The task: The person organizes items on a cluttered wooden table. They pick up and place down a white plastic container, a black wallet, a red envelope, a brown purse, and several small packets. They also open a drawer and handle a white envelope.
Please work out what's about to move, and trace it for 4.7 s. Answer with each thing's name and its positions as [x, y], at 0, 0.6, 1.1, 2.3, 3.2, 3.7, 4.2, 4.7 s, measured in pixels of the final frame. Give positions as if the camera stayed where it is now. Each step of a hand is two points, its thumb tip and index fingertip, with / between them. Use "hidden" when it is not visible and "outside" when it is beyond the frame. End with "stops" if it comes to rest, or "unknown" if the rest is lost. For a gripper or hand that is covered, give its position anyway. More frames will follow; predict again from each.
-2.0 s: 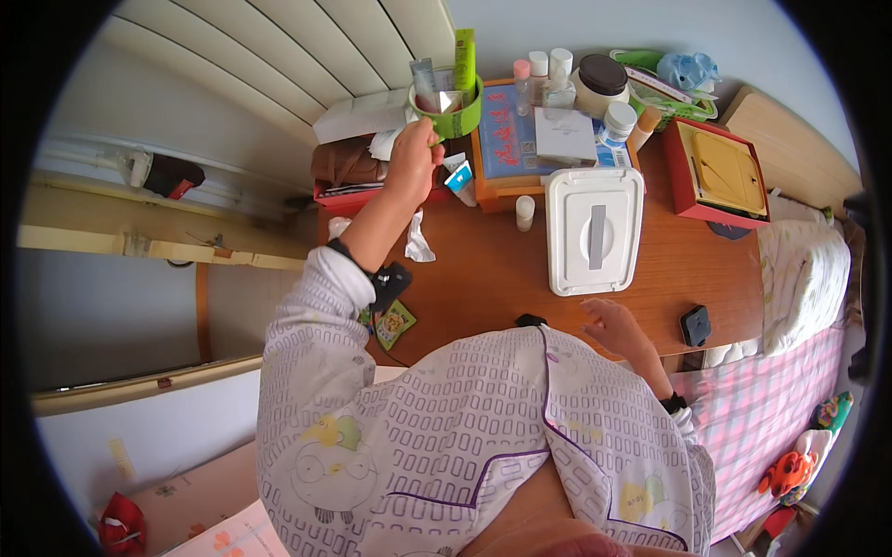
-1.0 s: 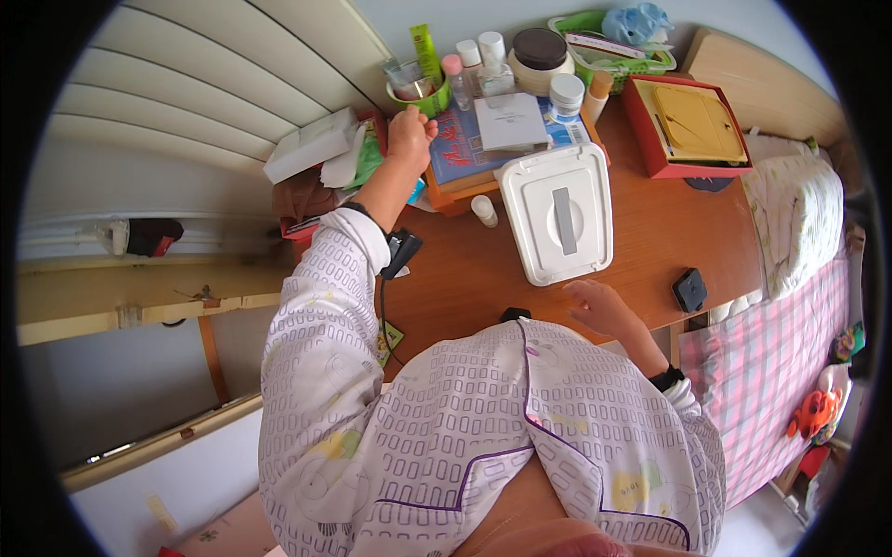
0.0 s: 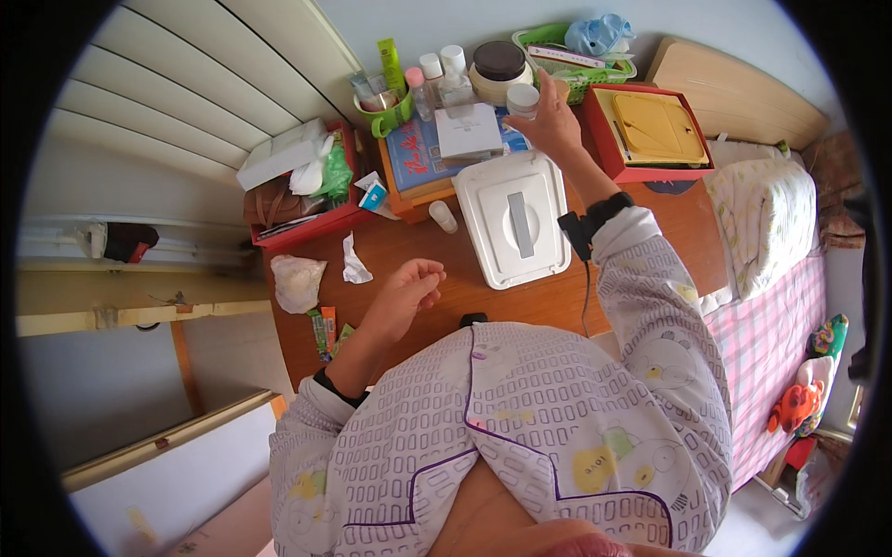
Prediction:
white pill bottle with blue label: [523, 106] [570, 133] [565, 217] [536, 187] [529, 102] [521, 110] stops
small slim white bottle: [443, 216] [443, 216] [443, 216] [443, 216] [443, 216] [443, 216] [445, 216] [387, 166]
left hand: [433, 275]/[440, 270] [440, 287]/[444, 282] [458, 307]/[458, 295] [444, 315]/[441, 302] [437, 320]/[435, 312] [435, 287]/[426, 270] [451, 224]/[446, 202] [389, 168]/[367, 144]
right hand: [510, 117]/[541, 73] [584, 134]/[576, 111] [578, 234]/[565, 173] [539, 206]/[545, 156] [517, 113]/[537, 84] [533, 193]/[535, 163] [533, 263]/[532, 246] [525, 274]/[523, 258]

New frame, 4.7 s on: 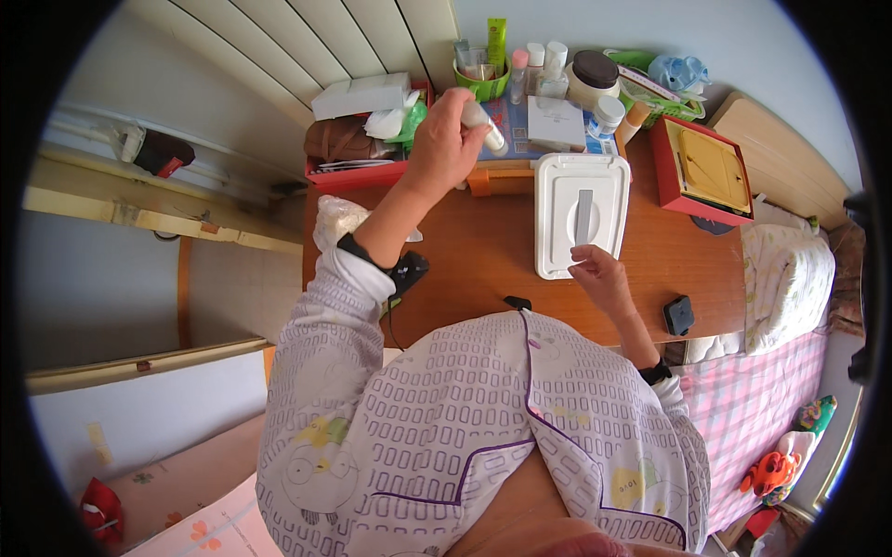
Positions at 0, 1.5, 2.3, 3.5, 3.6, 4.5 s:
small slim white bottle: [485, 128] [506, 81] stops
crumpled white tissue: [414, 235] [414, 235] [401, 217] [422, 244] [427, 247] [504, 283]
small black square case: [679, 315] [679, 315] [679, 315] [675, 310] [677, 310] [611, 297]
left hand: [485, 130]/[472, 102] [490, 91]/[485, 55] [430, 247]/[428, 239] [419, 260]/[420, 250] [424, 262]/[425, 253] [499, 312]/[509, 299]
right hand: [573, 269]/[574, 254] [577, 279]/[575, 263] [574, 289]/[571, 274] [657, 312]/[677, 295] [663, 316]/[687, 297] [602, 314]/[618, 276]

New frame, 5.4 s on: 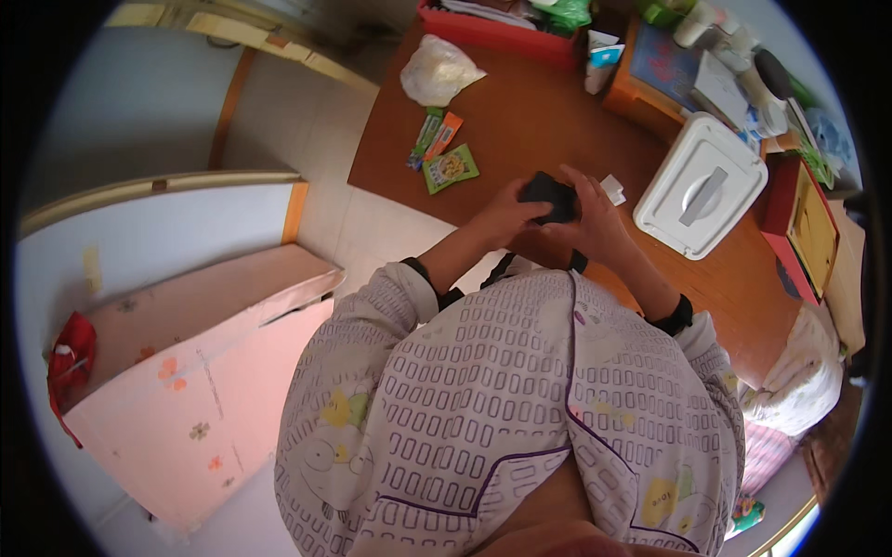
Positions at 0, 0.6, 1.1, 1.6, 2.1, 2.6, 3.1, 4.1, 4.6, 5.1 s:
crumpled white tissue: [612, 189] [608, 214] [623, 246] [629, 263] [689, 288] stops
small black square case: [548, 198] [509, 140] stops
left hand: [549, 204]/[546, 186] [511, 144]/[495, 121] [513, 146]/[492, 117] [519, 148]/[493, 116] [520, 144]/[501, 108] [586, 182]/[585, 154] [590, 219]/[587, 199] [595, 220]/[593, 202] [597, 224]/[592, 206] [542, 257]/[537, 239]
right hand: [550, 227]/[562, 170] [591, 241]/[592, 220] [607, 270]/[610, 249] [613, 289]/[616, 269] [666, 301]/[678, 284] [693, 273]/[707, 259] [709, 232]/[720, 220] [712, 209]/[704, 201] [706, 206]/[699, 194] [723, 213]/[726, 200]

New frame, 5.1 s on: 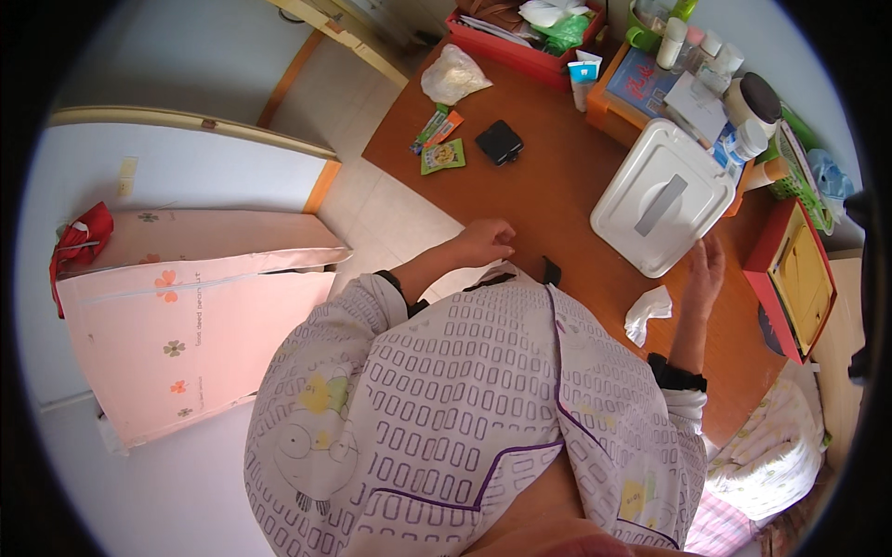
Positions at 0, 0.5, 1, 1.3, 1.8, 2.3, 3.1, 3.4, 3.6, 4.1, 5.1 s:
clear plastic bag with pale contents: [453, 75] [453, 75] [453, 75] [453, 75] [453, 75] [467, 82] [472, 86] stops
left hand: [508, 252]/[509, 236] [466, 254]/[470, 238] [390, 247]/[394, 236] [387, 214]/[392, 203] [407, 136]/[410, 119] [452, 72]/[449, 62] [467, 72]/[479, 64] [472, 73]/[486, 65] [472, 74]/[485, 65] [471, 73]/[479, 65] [474, 81]/[489, 75]
right hand: [700, 242]/[707, 232] [644, 254]/[653, 241] [461, 217]/[466, 207] [460, 205]/[467, 193] [496, 175]/[501, 164] [514, 188]/[521, 180] [501, 206]/[511, 200] [500, 212]/[511, 207] [499, 213]/[511, 206] [496, 206]/[504, 199] [473, 143]/[507, 138]

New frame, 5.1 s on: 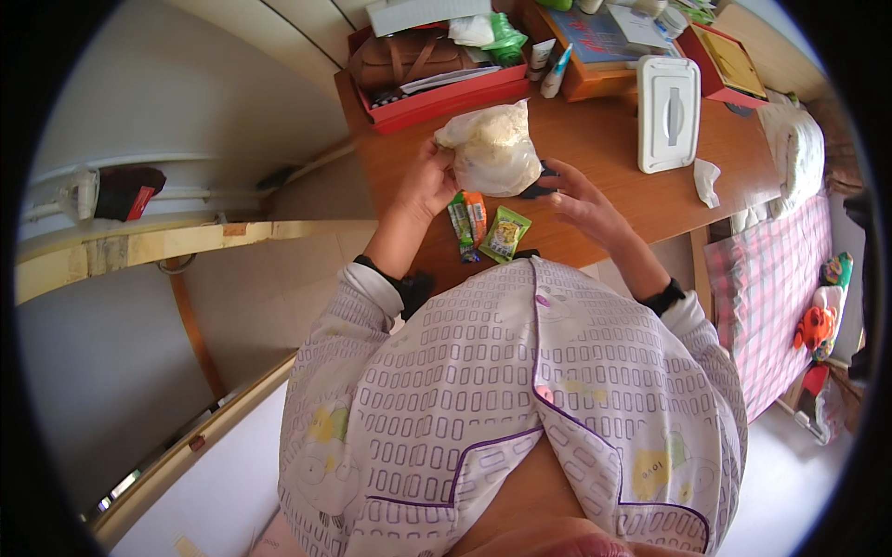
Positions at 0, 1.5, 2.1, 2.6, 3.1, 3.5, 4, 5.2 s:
clear plastic bag with pale contents: [491, 148] [740, 141] [746, 93] [731, 63] [740, 64] [751, 66] stops
flat white printed product box: [426, 11] [426, 11] [426, 11] [426, 11] [426, 11] [425, 6] outside [491, 45]
left hand: [458, 148]/[462, 131] [478, 200]/[477, 193] [480, 218]/[477, 213] [490, 226]/[486, 226] [485, 200]/[483, 196] [413, 53]/[403, 27] [390, 12]/outside [467, 85]/[478, 63]
right hand: [550, 198]/[546, 170] [733, 151]/[733, 141] [742, 102]/[744, 96] [733, 68]/[732, 65] [744, 79]/[737, 82] [721, 124]/[709, 115] [672, 207]/[664, 203] [631, 189]/[621, 185]

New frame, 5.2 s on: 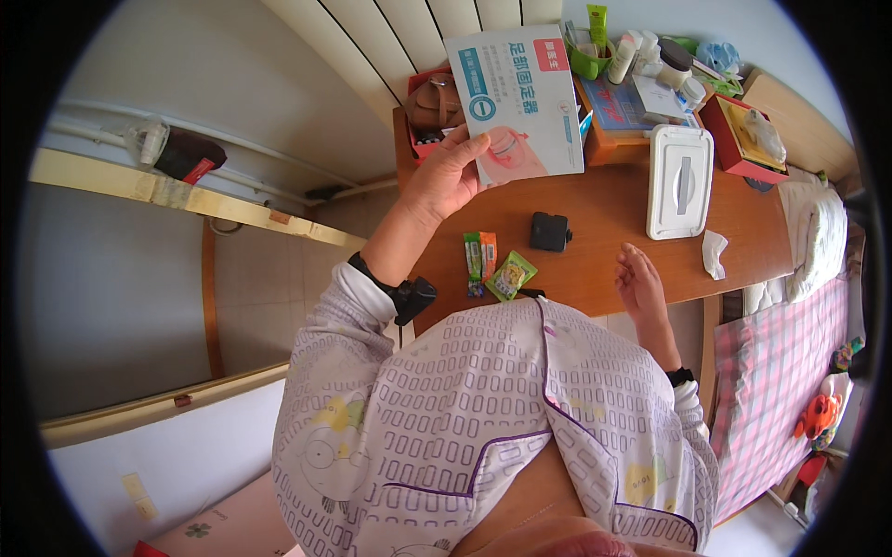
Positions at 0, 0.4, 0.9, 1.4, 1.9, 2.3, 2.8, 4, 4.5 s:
flat white printed product box: [516, 104] [524, 114] [549, 134] [550, 178] [566, 178] [588, 185] [565, 206] [551, 232] [548, 232]
left hand: [485, 135]/[501, 119] [487, 144]/[507, 129] [501, 172]/[490, 130] [501, 197]/[518, 164] [498, 191]/[509, 160] [492, 196]/[483, 153] [504, 198]/[515, 186] [495, 229]/[500, 226] [497, 233]/[499, 233]
right hand: [632, 250]/[624, 246] [628, 250]/[622, 246] [635, 244]/[614, 235] [629, 217]/[599, 200] [615, 232]/[605, 203] [625, 242]/[622, 213] [612, 244]/[608, 213] [622, 238]/[604, 232] [668, 322]/[663, 321]

